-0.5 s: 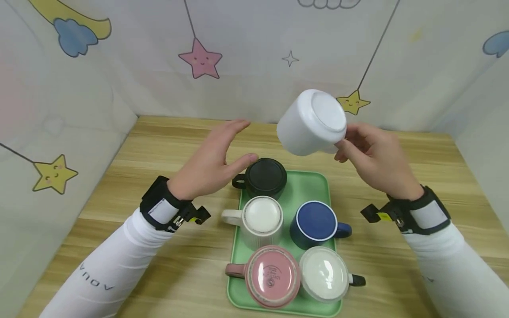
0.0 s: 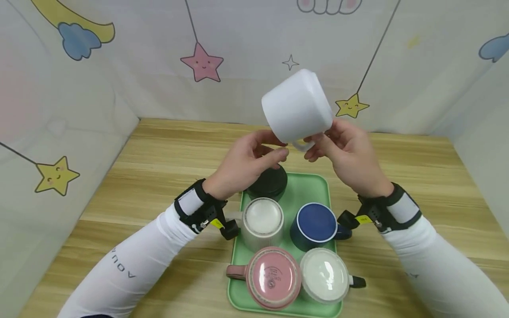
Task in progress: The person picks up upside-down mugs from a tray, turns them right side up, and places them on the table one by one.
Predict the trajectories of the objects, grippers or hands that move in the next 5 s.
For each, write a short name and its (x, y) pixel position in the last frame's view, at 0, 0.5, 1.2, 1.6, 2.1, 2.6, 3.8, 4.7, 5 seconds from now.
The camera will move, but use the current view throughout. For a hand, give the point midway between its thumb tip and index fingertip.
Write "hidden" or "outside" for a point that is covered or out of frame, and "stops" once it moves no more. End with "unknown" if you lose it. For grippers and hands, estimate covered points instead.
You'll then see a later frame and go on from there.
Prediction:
smooth white mug: (297, 107) (304, 97) (307, 101) (283, 99) (246, 102) (224, 116) (206, 143) stops
left hand: (281, 146) (285, 136) (277, 133) (255, 129) (224, 127) (203, 136) (189, 148) stops
right hand: (304, 133) (296, 129) (294, 137) (312, 135) (329, 144) (343, 156) (351, 168) (346, 173) (346, 175)

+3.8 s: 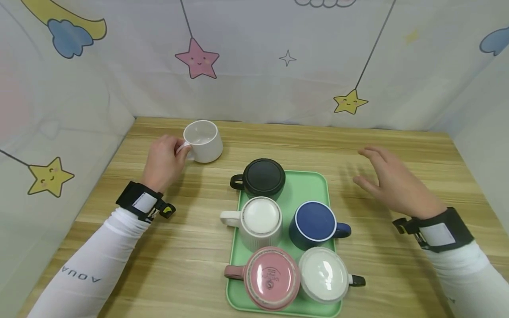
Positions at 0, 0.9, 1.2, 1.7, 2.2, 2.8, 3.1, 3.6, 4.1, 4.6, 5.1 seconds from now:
blue mug: (313, 226) (313, 226) (313, 226) (313, 226) (313, 226) (313, 226) (313, 226) (316, 217) (323, 178) (313, 134) (298, 112)
left hand: (186, 147) (186, 148) (183, 146) (186, 150) (208, 160) (214, 171) (215, 173) (216, 171) (220, 170) (236, 160) (275, 153)
right hand: (350, 165) (345, 170) (345, 173) (339, 182) (334, 206) (329, 231) (328, 230) (333, 221) (345, 191) (330, 154) (307, 141)

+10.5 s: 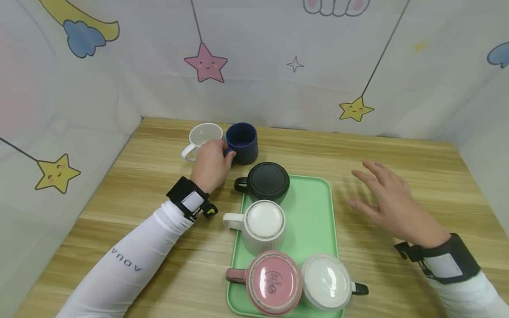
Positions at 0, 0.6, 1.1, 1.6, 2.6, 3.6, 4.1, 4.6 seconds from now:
white ribbed mug with black handle: (326, 282) (326, 282) (326, 282) (326, 282) (326, 282) (323, 268) (333, 226) (331, 174)
left hand: (229, 154) (230, 152) (228, 151) (223, 153) (228, 186) (228, 190) (233, 185) (251, 176)
right hand: (345, 187) (346, 190) (346, 191) (345, 200) (347, 278) (341, 268) (355, 234) (353, 192)

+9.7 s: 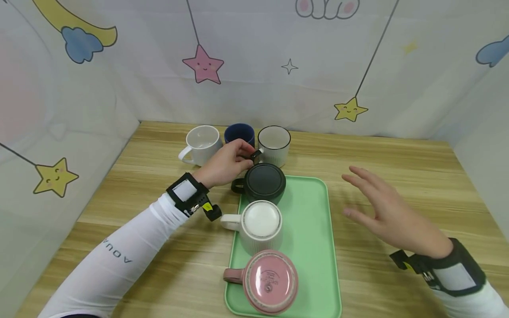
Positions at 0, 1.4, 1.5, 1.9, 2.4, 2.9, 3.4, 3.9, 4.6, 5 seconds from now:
black mug: (265, 183) (265, 183) (265, 183) (265, 183) (264, 183) (264, 183) (265, 183) (270, 183) (277, 174) (284, 160)
left hand: (249, 157) (237, 169) (237, 170) (238, 178) (241, 182) (241, 183) (241, 185) (244, 183) (249, 176) (253, 167)
right hand: (336, 194) (329, 202) (329, 202) (329, 204) (330, 206) (330, 205) (330, 204) (329, 204) (326, 203) (324, 200)

